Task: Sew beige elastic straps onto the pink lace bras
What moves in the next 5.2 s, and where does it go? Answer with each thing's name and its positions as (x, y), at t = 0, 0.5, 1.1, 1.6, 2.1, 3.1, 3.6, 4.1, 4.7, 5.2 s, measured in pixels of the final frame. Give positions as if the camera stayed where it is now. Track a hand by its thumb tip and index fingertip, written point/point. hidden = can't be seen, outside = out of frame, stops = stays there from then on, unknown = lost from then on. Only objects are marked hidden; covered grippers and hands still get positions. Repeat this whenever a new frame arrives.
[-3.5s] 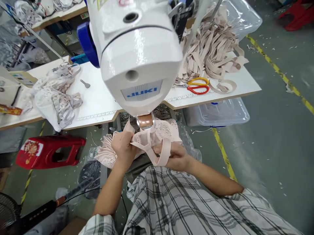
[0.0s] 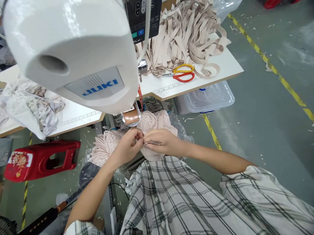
pink lace bra: (155, 127) (151, 126) (148, 138) (147, 137) (146, 139) (136, 131) (145, 127) (147, 126) (145, 124) (143, 124)
beige elastic strap: (145, 140) (143, 139) (145, 126) (147, 128) (144, 124) (133, 115) hidden hidden hidden hidden
left hand: (143, 140)/(143, 142) (139, 135)/(141, 137) (139, 134)/(142, 132) (139, 131)/(141, 129) (134, 127)/(136, 127) (120, 127)/(130, 121) (128, 125)/(130, 117) (128, 127)/(128, 117) (125, 125)/(128, 117) (123, 125)/(121, 120)
right hand: (146, 144)/(145, 147) (144, 142)/(141, 143) (143, 127)/(144, 131) (146, 131)/(146, 136) (137, 123)/(137, 125) (136, 120)/(130, 116) (137, 111)/(130, 108) (134, 108)/(126, 105) (135, 108)/(126, 104) (137, 111)/(132, 100)

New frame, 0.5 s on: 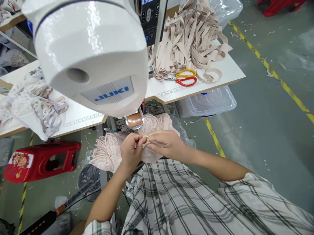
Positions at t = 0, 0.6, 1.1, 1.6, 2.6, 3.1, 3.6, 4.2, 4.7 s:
pink lace bra: (155, 129) (152, 142) (151, 140) (150, 142) (140, 134) (149, 130) (151, 130) (148, 127) (146, 127)
beige elastic strap: (146, 142) (149, 129) (151, 131) (148, 127) (136, 118) hidden hidden hidden hidden
left hand: (142, 137)/(144, 140) (143, 137)/(145, 135) (143, 134)/(145, 132) (138, 130)/(140, 130) (124, 129)/(133, 124) (132, 127)/(133, 120) (131, 129)/(132, 120) (128, 128)/(132, 120) (127, 128)/(124, 123)
right hand: (147, 145)/(144, 146) (147, 130)/(147, 134) (150, 134)/(150, 139) (141, 126)/(141, 128) (140, 123)/(134, 119) (141, 114)/(134, 111) (138, 111)/(130, 108) (139, 111)/(130, 107) (140, 114)/(136, 103)

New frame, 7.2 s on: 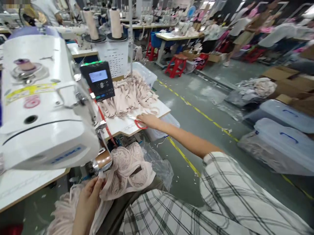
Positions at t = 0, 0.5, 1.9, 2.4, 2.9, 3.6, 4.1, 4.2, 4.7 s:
pink lace bra: (125, 173) (121, 177) (116, 179) (127, 170) (139, 160) (122, 163) stops
red and yellow scissors: (139, 123) (133, 178) (134, 178) (134, 122) (139, 116) stops
left hand: (105, 174)/(106, 174) (106, 177)/(111, 177) (99, 177)/(103, 182) unknown
right hand: (143, 121)/(141, 118) (133, 185)/(128, 175) (132, 183)/(126, 177) (141, 120)/(141, 120) (124, 192)/(121, 186) (107, 146)/(108, 144) (104, 143)/(105, 142) stops

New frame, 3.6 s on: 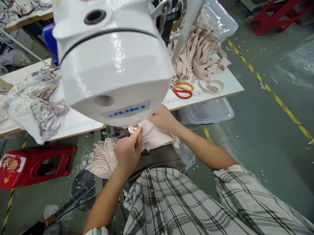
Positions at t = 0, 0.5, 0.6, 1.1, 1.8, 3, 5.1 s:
pink lace bra: (155, 136) (153, 135) (153, 134) (154, 134) (154, 134) (151, 135) (153, 154)
left hand: (140, 135)/(140, 128) (137, 132)/(137, 127) (137, 132)/(136, 126) (137, 132)/(136, 126) (135, 134)/(136, 129) (132, 135)/(130, 128) (147, 161)/(149, 160)
right hand: (142, 114)/(142, 112) (139, 111)/(139, 110) (138, 110)/(139, 110) (138, 110)/(139, 110) (142, 111)/(140, 109) (148, 122)/(148, 120) unknown

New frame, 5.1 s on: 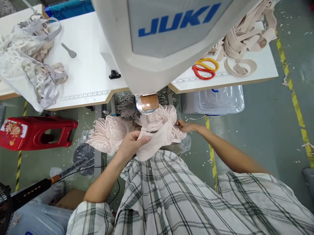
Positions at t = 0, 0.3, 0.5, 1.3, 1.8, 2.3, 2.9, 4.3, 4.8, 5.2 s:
pink lace bra: (158, 132) (160, 133) (164, 131) (172, 125) (169, 126) (164, 132) (173, 132) (156, 122) (158, 121) (160, 118)
beige elastic strap: hidden hidden hidden hidden (205, 23) (179, 115) (167, 117) hidden hidden hidden
left hand: (151, 137)/(152, 137) (152, 135)/(152, 135) (154, 133)/(154, 134) (172, 124)/(163, 131) (156, 119)/(150, 129) (155, 122)/(152, 128) (159, 132)/(154, 135) (148, 107)/(153, 103) (149, 102)/(153, 101) (149, 101)/(154, 100)

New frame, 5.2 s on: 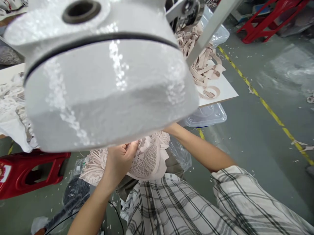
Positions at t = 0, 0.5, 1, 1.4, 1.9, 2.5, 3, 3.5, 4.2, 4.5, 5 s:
pink lace bra: (150, 155) (152, 154) (154, 152) (154, 152) (150, 151) (156, 149) (156, 147) (157, 145) (156, 144) (150, 145) (148, 145)
left hand: (138, 140)/(142, 137) (138, 141)/(141, 137) (134, 144)/(137, 139) (132, 145)/(135, 141) (126, 144)/(125, 138) (142, 150)/(138, 140) (147, 148)/(145, 134) (147, 146)/(145, 132) (144, 149)/(140, 136) (130, 147)/(125, 136) (122, 134)/(128, 132)

